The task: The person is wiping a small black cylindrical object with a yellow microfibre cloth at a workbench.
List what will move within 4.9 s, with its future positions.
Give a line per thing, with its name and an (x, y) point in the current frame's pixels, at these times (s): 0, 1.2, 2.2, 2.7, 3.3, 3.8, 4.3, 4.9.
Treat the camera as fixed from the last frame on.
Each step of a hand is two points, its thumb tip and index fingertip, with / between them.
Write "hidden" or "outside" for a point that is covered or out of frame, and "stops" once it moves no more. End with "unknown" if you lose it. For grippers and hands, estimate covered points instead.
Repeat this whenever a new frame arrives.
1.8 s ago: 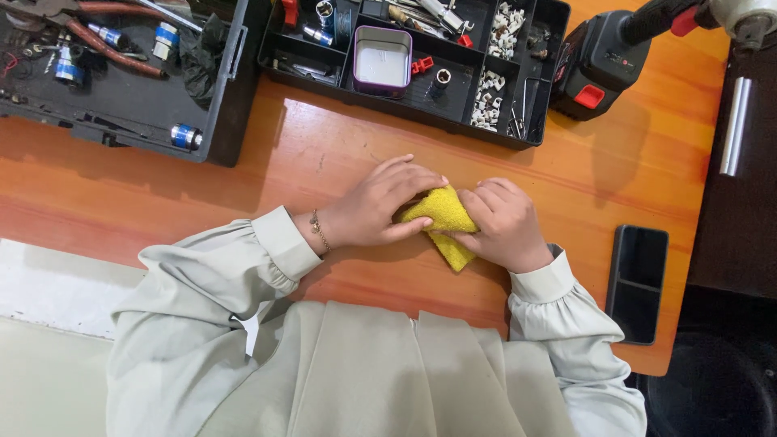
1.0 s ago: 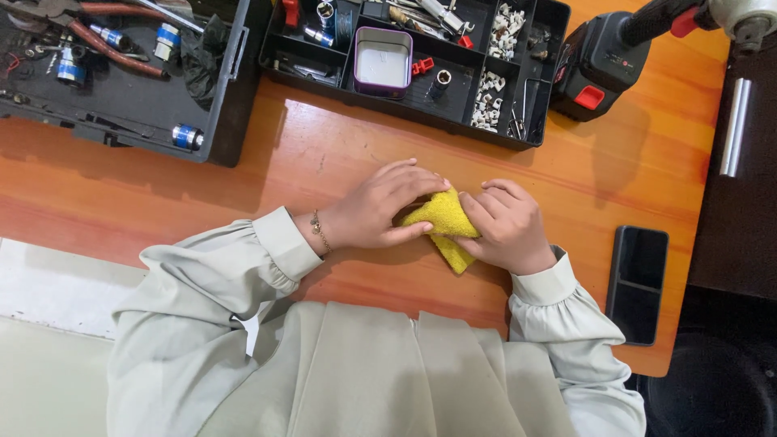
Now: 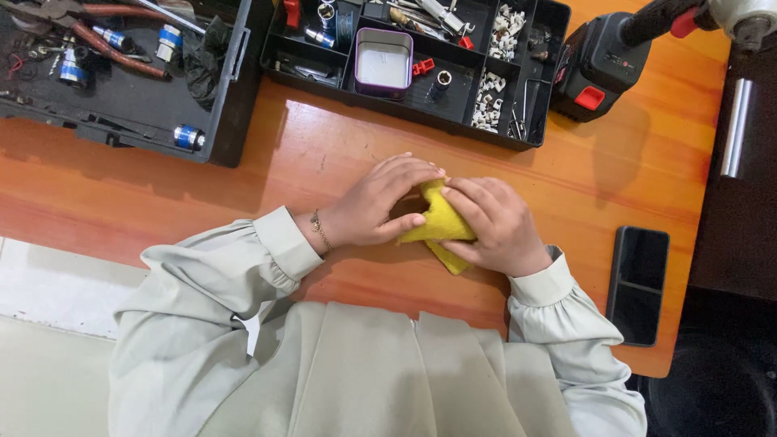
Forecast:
yellow microfibre cloth: (441, 222) (478, 202) (444, 223) (460, 226) (449, 225) (443, 226) (458, 230) (455, 226)
black cylindrical socket: hidden (449, 211) (425, 207) (431, 223) (425, 210) (425, 210) (426, 222) (427, 210)
left hand: (425, 220)/(436, 174) (428, 229)/(425, 190) (421, 218)/(427, 204) (424, 239)/(419, 207) (416, 224)/(400, 219) (418, 221)/(407, 212) (422, 237)/(415, 204) (422, 226)/(419, 190)
right hand: (438, 232)/(448, 187) (467, 202)/(483, 180) (439, 233)/(455, 196) (452, 225)/(452, 198) (449, 232)/(451, 197) (442, 233)/(450, 197) (449, 229)/(446, 199) (453, 218)/(443, 192)

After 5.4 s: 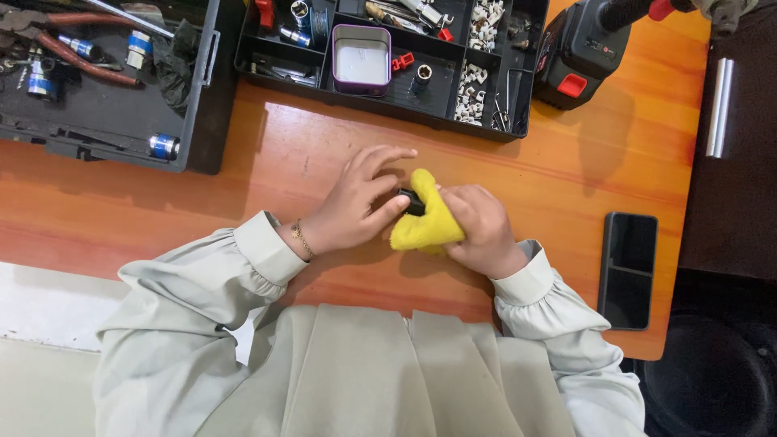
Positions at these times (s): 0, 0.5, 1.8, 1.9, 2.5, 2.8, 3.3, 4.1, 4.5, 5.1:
yellow microfibre cloth: (430, 220) (424, 219) (445, 207) (445, 204) (440, 208) (426, 216) (431, 220) (443, 220) (447, 219) (438, 219)
black cylindrical socket: (413, 203) (410, 206) (393, 183) (386, 173) (397, 186) hidden hidden (404, 213) (415, 218) (413, 214)
left hand: (403, 203)/(400, 191) (403, 200)/(388, 203) (392, 191)/(387, 164) (389, 184)/(386, 157) (403, 205)/(403, 171) (404, 220)/(409, 193) (409, 229)/(413, 193) (406, 228)/(401, 199) (415, 228)/(411, 200) (406, 226)/(402, 202)
right hand: (435, 225)/(438, 189) (434, 227)/(433, 191) (439, 217)/(441, 175) (443, 212)/(448, 168) (431, 217)/(438, 172) (414, 230)/(429, 178) (417, 229)/(424, 189) (427, 230)/(426, 186) (439, 211)/(432, 190) (424, 230)/(428, 188)

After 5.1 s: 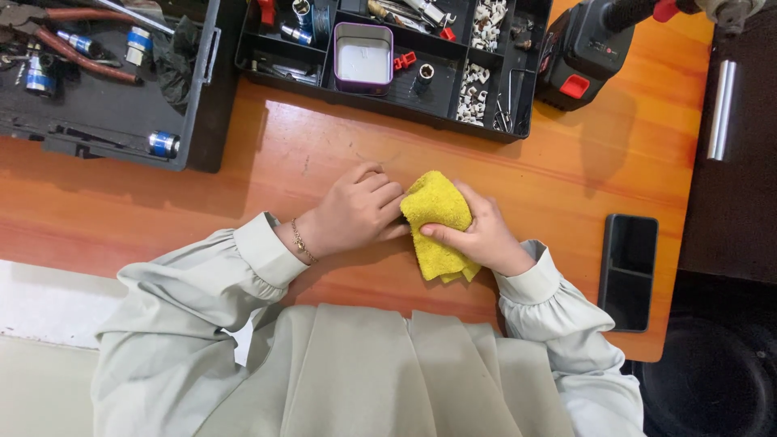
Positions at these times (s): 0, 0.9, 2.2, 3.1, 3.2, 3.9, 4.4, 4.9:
yellow microfibre cloth: (439, 220) (446, 217) (426, 225) (437, 232) (441, 231) (451, 220) (454, 222) (456, 211)
left hand: (407, 226)/(403, 202) (409, 223)/(398, 194) (403, 210)/(407, 206) (408, 235)/(400, 211) (408, 235)/(401, 210) (414, 226)/(414, 199) (404, 222)/(421, 212) (402, 221)/(420, 207)
right hand: (425, 230)/(429, 188) (434, 220)/(434, 183) (428, 227)/(425, 204) (430, 245)/(432, 202) (434, 243)/(433, 201) (448, 222)/(441, 189) (455, 217)/(440, 190) (460, 208)/(447, 182)

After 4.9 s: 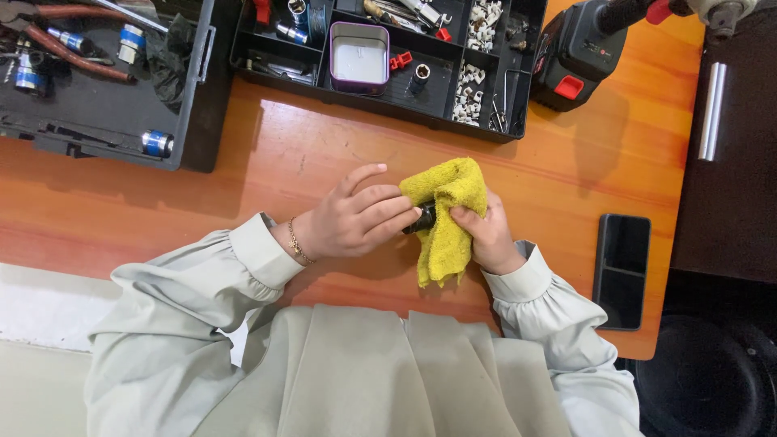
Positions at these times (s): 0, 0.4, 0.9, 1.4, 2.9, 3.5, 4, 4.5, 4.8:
yellow microfibre cloth: (452, 212) (446, 215) (434, 229) (445, 220) (445, 227) (444, 230) (440, 229) (437, 223) (433, 225)
black cylindrical socket: (422, 217) (419, 207) (409, 217) (428, 194) (432, 205) (429, 209) (427, 205) (425, 199) (423, 196)
left hand: (398, 222)/(416, 209) (406, 222)/(405, 192) (403, 232)/(402, 201) (405, 217)/(412, 182) (412, 237)/(432, 185) (409, 247)/(434, 193) (408, 237)/(434, 183) (407, 236)/(428, 175) (407, 232)/(425, 170)
right hand: (455, 209)/(443, 183) (449, 223)/(446, 180) (422, 250)/(423, 194) (435, 228)/(433, 191) (457, 207)/(439, 170) (463, 196)/(441, 173) (460, 197)/(440, 174) (457, 186)/(435, 176) (451, 188)/(432, 179)

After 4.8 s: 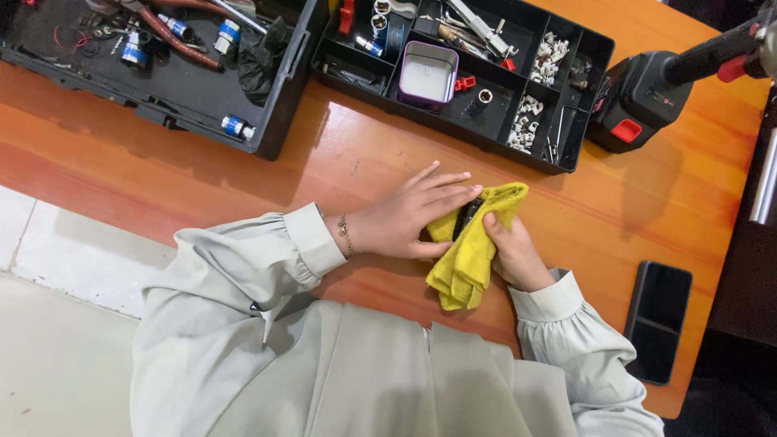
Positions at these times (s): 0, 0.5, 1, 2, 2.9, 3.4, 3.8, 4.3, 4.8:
yellow microfibre cloth: (471, 246) (470, 246) (468, 248) (468, 257) (469, 260) (468, 259) (470, 255) (474, 260) (470, 264)
black cylindrical socket: (467, 216) (462, 219) (461, 221) (458, 225) (455, 228) (454, 228) (457, 217) (457, 227) (446, 234)
left hand: (450, 248)/(477, 191) (448, 245)/(473, 199) (450, 252)/(476, 207) (446, 236)/(459, 218) (446, 239)/(455, 222) (445, 238)/(453, 221) (445, 228)/(446, 211) (448, 238)/(464, 212) (451, 253)/(445, 220)
right hand: (494, 213)/(475, 204) (466, 247)/(458, 213) (485, 218)/(471, 205) (468, 234)/(455, 216) (458, 247)/(451, 231) (460, 247)/(453, 223) (459, 253)/(455, 213) (465, 251)/(460, 216) (454, 262)/(447, 228)

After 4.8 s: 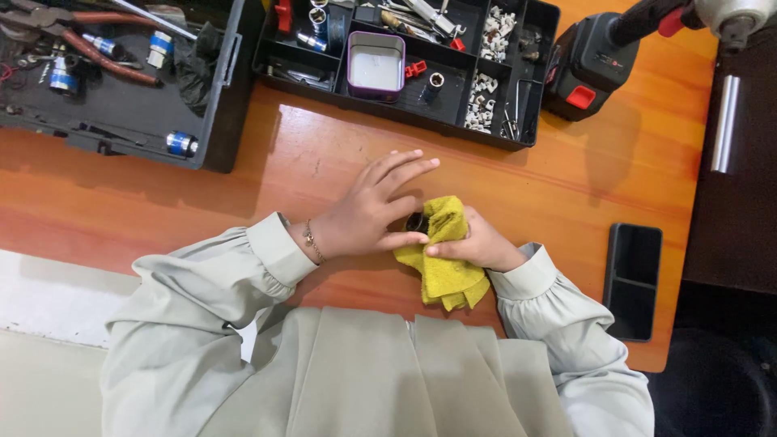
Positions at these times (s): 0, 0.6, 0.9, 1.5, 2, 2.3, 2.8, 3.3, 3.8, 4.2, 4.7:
yellow microfibre cloth: (447, 250) (436, 251) (436, 250) (448, 239) (461, 232) (464, 231) (461, 228) (455, 228) (452, 232) stops
black cylindrical socket: (418, 223) (407, 220) (407, 218) (423, 212) (438, 217) (443, 213) (442, 204) (438, 201) (435, 196) (440, 205) (441, 208)
left hand: (423, 242)/(413, 209) (414, 219)/(396, 208) (413, 218)/(392, 206) (421, 228)/(409, 196) (428, 238)/(417, 216) (425, 237)/(421, 212) (420, 225)/(424, 194) (415, 216)/(417, 188) (411, 210)/(413, 186) (414, 218)/(418, 194) (416, 220)/(419, 196)
right hand: (430, 250)/(420, 216) (419, 256)/(412, 215) (419, 254)/(413, 213) (436, 234)/(425, 203) (460, 224)/(447, 195) (465, 222)/(455, 192) (458, 218)/(459, 188) (442, 222)/(451, 192) (439, 223)/(449, 196) (439, 228)/(445, 193) (435, 233)/(443, 200)

